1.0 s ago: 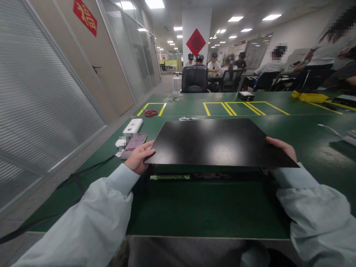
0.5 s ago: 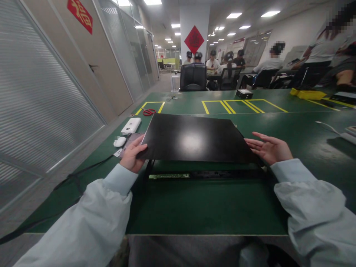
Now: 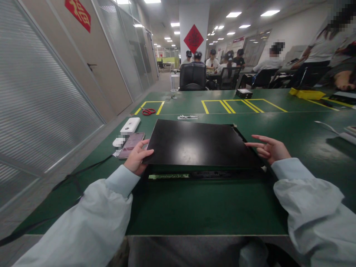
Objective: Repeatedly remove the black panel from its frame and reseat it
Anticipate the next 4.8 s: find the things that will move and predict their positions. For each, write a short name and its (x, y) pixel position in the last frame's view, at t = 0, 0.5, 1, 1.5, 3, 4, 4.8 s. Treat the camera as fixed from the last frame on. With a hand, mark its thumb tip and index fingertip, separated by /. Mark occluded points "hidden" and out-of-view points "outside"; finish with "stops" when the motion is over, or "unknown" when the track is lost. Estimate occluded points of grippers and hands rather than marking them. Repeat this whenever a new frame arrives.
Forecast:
left hand: (155, 152)/(150, 142) (159, 153)/(153, 144) (160, 154)/(154, 144) (161, 155)/(155, 145) (158, 153)/(160, 143) (161, 153)/(157, 148) (161, 157)/(159, 152)

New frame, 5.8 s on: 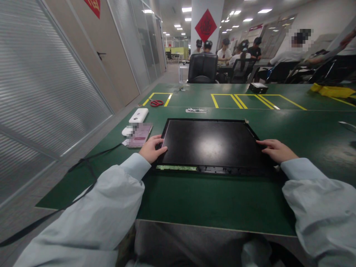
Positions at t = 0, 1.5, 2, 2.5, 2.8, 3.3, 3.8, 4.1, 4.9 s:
left hand: (168, 149)/(165, 144) (167, 148)/(165, 142) (169, 161)/(169, 138) (169, 162)/(172, 141) (169, 163)/(172, 143) (164, 146)/(165, 139) (158, 150)/(164, 139) (161, 147)/(164, 140) (161, 144)/(161, 129)

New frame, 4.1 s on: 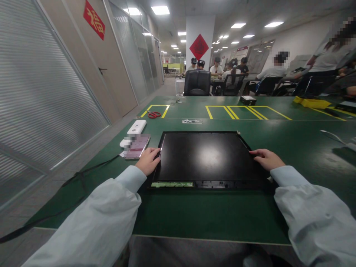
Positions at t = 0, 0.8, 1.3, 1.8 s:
left hand: (158, 158)/(161, 151) (158, 155)/(159, 140) (160, 154)/(159, 142) (160, 155)/(165, 147)

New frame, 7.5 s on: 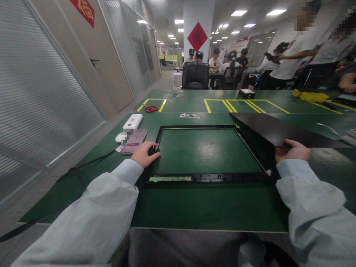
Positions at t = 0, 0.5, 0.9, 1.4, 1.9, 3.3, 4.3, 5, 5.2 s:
black flat panel: hidden (243, 124) (211, 141) (197, 144) (199, 147) stops
left hand: (159, 154)/(158, 149) (156, 142)/(154, 138) (156, 144)/(159, 139) (155, 141)/(154, 139) (161, 145)/(159, 144) (159, 148)/(158, 142) stops

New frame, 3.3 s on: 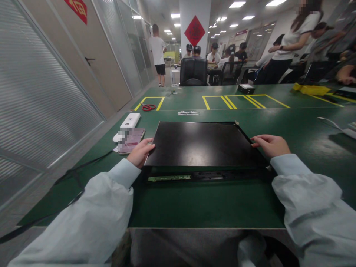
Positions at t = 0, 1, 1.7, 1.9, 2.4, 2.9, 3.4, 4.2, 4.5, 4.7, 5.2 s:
left hand: (157, 147)/(156, 140) (157, 148)/(157, 139) (158, 150)/(158, 141) (158, 150)/(158, 141) (158, 147)/(157, 139) (159, 152)/(158, 146) stops
right hand: (253, 139)/(251, 141) (254, 141)/(253, 144) (251, 145)/(248, 146) (251, 145)/(248, 146) (252, 146)/(249, 147) stops

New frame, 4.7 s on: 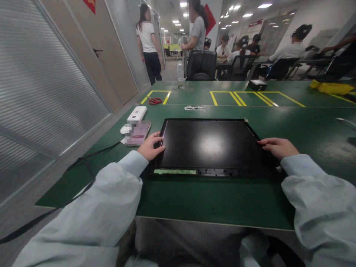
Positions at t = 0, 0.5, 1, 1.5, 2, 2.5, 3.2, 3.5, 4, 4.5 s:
left hand: (166, 148)/(165, 141) (166, 147)/(165, 140) (164, 147)/(163, 137) (164, 147)/(164, 139) (164, 147)/(163, 139) (165, 147)/(163, 134) (161, 141)/(163, 127) (160, 140)/(159, 129) stops

